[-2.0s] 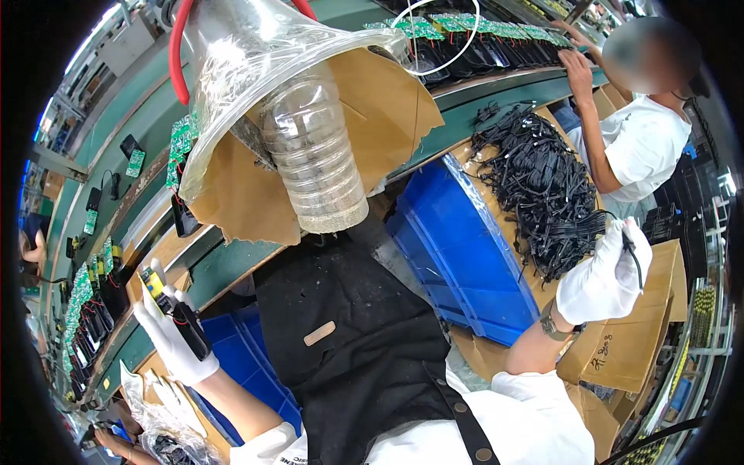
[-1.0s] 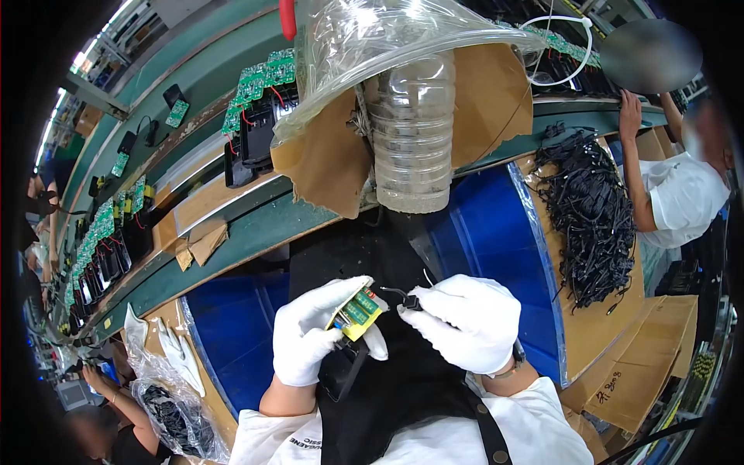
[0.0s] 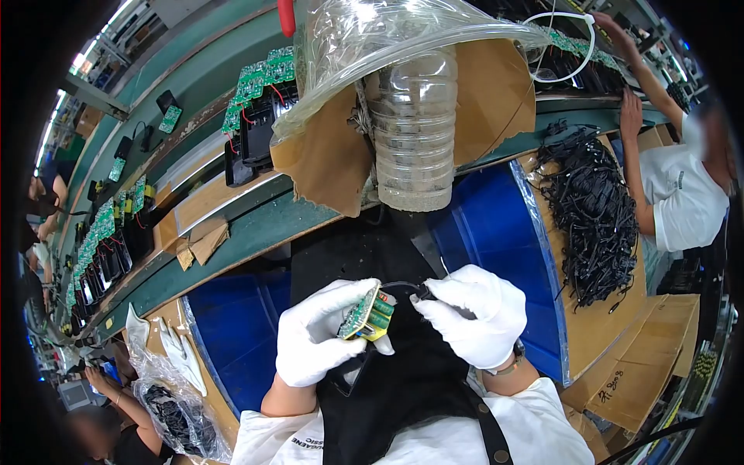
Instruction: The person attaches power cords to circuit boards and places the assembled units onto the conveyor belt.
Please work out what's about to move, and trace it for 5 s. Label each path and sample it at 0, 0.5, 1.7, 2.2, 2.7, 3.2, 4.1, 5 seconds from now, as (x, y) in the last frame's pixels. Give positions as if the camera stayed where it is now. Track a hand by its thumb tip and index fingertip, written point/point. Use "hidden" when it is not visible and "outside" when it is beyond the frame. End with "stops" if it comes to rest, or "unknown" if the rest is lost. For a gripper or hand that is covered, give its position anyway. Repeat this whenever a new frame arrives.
green circuit board with black adapter housing: (365, 322) (381, 330) (397, 257) (396, 251) (399, 266) (402, 255) (402, 249) (312, 325)
bundled black power cord: (423, 292) (404, 290) hidden hidden hidden hidden hidden hidden
thin silver solder wire: hidden hidden (427, 224) (422, 218) (452, 232) (441, 232) (427, 217) (489, 242)
left hand: (365, 351)/(370, 282) (380, 339)/(388, 281) (399, 268)/(394, 225) (398, 268)/(389, 224) (398, 276)/(398, 234) (402, 270)/(396, 227) (403, 263)/(395, 222) (316, 344)/(315, 279)
right hand: (421, 301)/(431, 289) (426, 303)/(408, 271) (445, 223)/(446, 220) (436, 221)/(437, 216) (469, 234)/(472, 228) (458, 231)/(460, 223) (438, 228)/(439, 218) (506, 251)/(501, 246)

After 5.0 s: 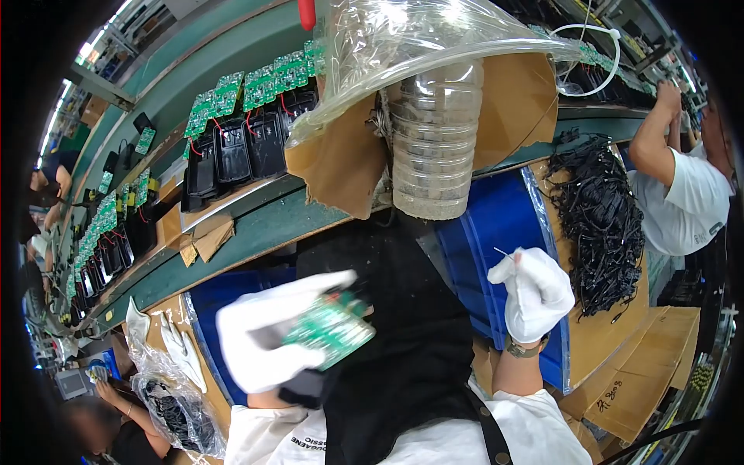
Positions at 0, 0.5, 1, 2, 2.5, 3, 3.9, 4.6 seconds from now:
green circuit board with black adapter housing: (325, 337) (55, 156) (184, 75) (201, 72) (214, 70) stops
green circuit board with black adapter housing: hidden hidden hidden (140, 219) (156, 267) (200, 271) (372, 344) (373, 341)
bundled black power cord: hidden hidden hidden hidden (624, 255) (622, 245) (434, 324) (438, 320)
thin silver solder wire: (502, 252) (495, 245) (501, 241) hidden hidden hidden (457, 284) (465, 277)
left hand: (328, 355)/(326, 286) (61, 163)/(64, 115) (189, 69)/(175, 63) (137, 223)/(122, 201) (138, 275)/(139, 237) (188, 284)/(182, 237) (353, 371)/(372, 296) (354, 370)/(382, 302)
right hand: (518, 262)/(514, 257) (510, 274)/(496, 265) (513, 268)/(504, 258) (593, 257)/(589, 239) (636, 251)/(637, 232) (653, 228)/(658, 219) (430, 332)/(436, 314) (432, 328)/(441, 312)

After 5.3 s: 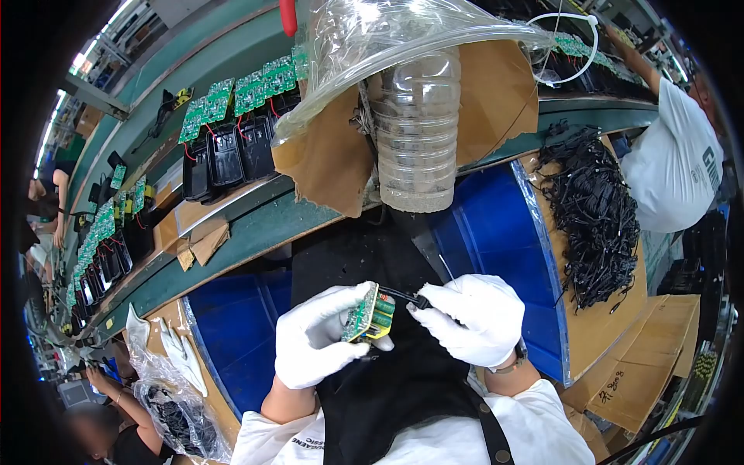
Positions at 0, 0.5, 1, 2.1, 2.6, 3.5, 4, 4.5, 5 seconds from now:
green circuit board with black adapter housing: (369, 320) (380, 328) (396, 268) (399, 254) (402, 260) (402, 253) (395, 278) (142, 349) (129, 93)
bundled black power cord: (420, 302) (404, 292) hidden hidden hidden hidden hidden (225, 273) hidden
thin silver solder wire: (441, 271) (433, 273) (444, 247) (429, 222) (442, 223) (428, 221) (454, 224) (467, 232) (477, 228)
left hand: (364, 354)/(367, 287) (374, 343)/(392, 287) (400, 286)/(396, 240) (402, 269)/(396, 225) (402, 272)/(399, 231) (405, 266)/(399, 223) (396, 282)/(397, 240) (151, 352)/(161, 270) (129, 85)/(114, 75)
right hand: (420, 310)/(425, 295) (424, 310)/(407, 279) (465, 257)/(465, 248) (447, 228)/(446, 223) (464, 229)/(467, 223) (443, 227)/(443, 222) (466, 230)/(469, 225) (477, 240)/(480, 235) (487, 239)/(487, 233)

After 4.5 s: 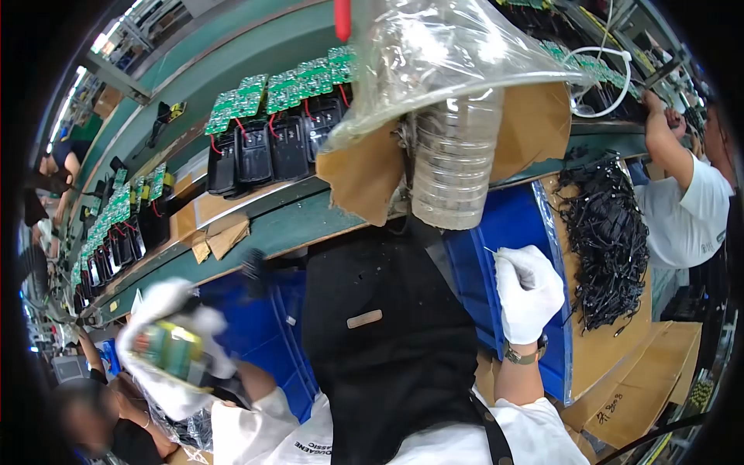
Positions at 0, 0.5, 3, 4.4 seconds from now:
green circuit board with black adapter housing: (174, 355) (159, 77) (174, 112) (174, 112)
green circuit board with black adapter housing: hidden hidden (234, 269) (283, 284)
left hand: (170, 349)/(185, 265) (158, 69)/(142, 57) (233, 280)/(179, 228) (282, 300)/(259, 230)

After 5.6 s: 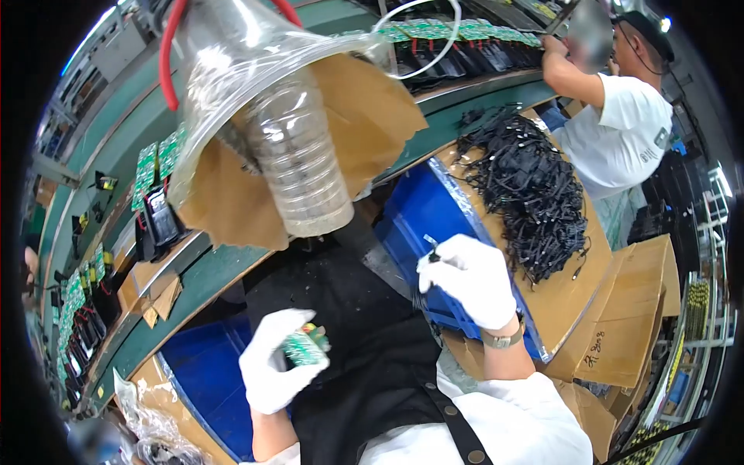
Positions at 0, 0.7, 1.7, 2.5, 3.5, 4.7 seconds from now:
green circuit board with black adapter housing: (305, 349) (306, 350) (279, 367) (303, 356) (315, 332) (320, 278)
bundled black power cord: (424, 282) (346, 343) (333, 339) (350, 330) hidden hidden
thin silver solder wire: hidden hidden (346, 319) (365, 311) hidden (340, 245)
left hand: (330, 366)/(305, 318) (302, 373)/(316, 310) (253, 379)/(294, 329) (296, 371)/(309, 322) (305, 333)/(316, 298) (321, 288)/(309, 250)
right hand: (427, 266)/(428, 266) (344, 355)/(348, 345) (330, 349)/(332, 341) (352, 336)/(354, 332) (348, 305)/(337, 295) (362, 246)/(356, 242)

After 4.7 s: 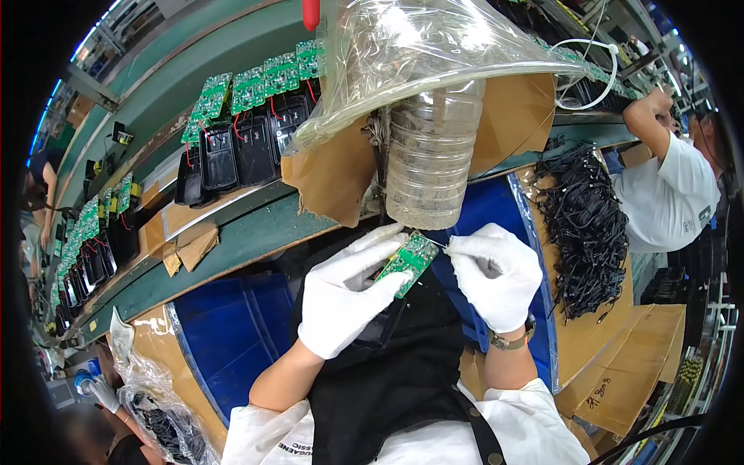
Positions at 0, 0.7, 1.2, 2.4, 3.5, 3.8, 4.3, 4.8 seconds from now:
green circuit board with black adapter housing: (403, 272) (402, 274) (406, 276) (409, 277) (50, 239) (129, 71) (172, 76) (172, 76)
green circuit board with black adapter housing: hidden hidden hidden hidden (192, 145) (192, 145) (192, 145) (175, 131)
thin silver solder wire: (436, 243) (432, 237) (446, 240) (433, 240) (485, 244) (492, 243) (490, 244) hidden
right hand: (456, 250)/(457, 246) (449, 244)/(449, 238) (466, 251)/(470, 242) (449, 248)/(449, 237) (497, 254)/(494, 247) (502, 254)/(502, 245) (501, 255)/(501, 246) (532, 240)/(525, 220)

